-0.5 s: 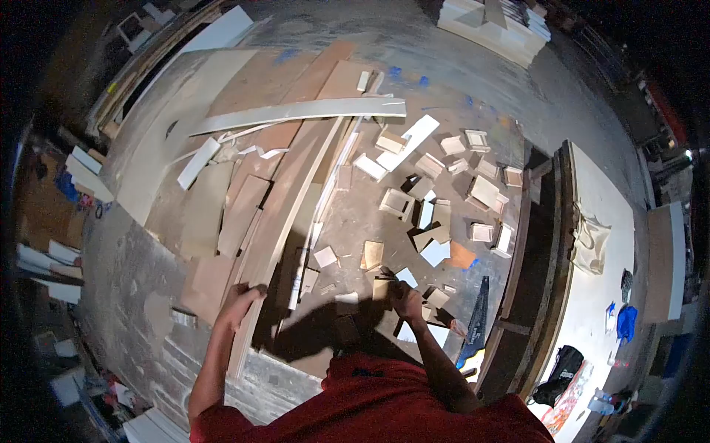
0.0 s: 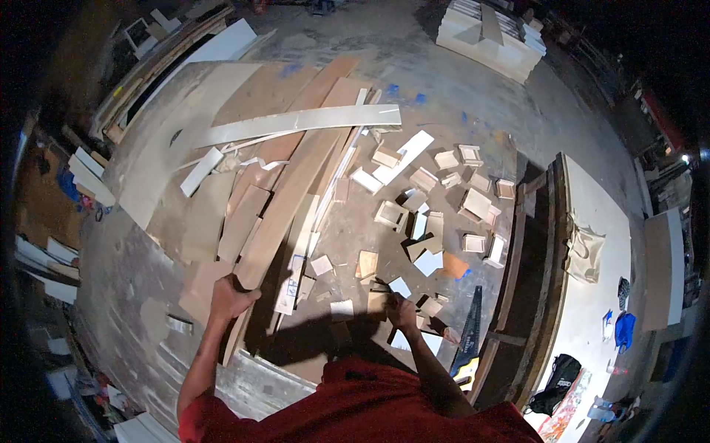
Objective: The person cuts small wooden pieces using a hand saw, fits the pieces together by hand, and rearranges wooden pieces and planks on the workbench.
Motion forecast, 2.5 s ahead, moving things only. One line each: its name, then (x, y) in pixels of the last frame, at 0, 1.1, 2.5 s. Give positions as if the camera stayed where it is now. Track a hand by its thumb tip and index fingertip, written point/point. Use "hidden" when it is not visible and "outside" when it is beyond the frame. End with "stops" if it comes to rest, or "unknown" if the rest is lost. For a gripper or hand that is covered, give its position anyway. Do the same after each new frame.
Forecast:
long light-brown wooden plank: (277, 216) (278, 194) (278, 196)
short pale wooden strip: (361, 99) (361, 99) (352, 206)
thin dark hand tool: (383, 288) (366, 128) (376, 203)
right hand: (384, 304)/(390, 299) (362, 109)/(364, 108) (373, 203)/(372, 202)

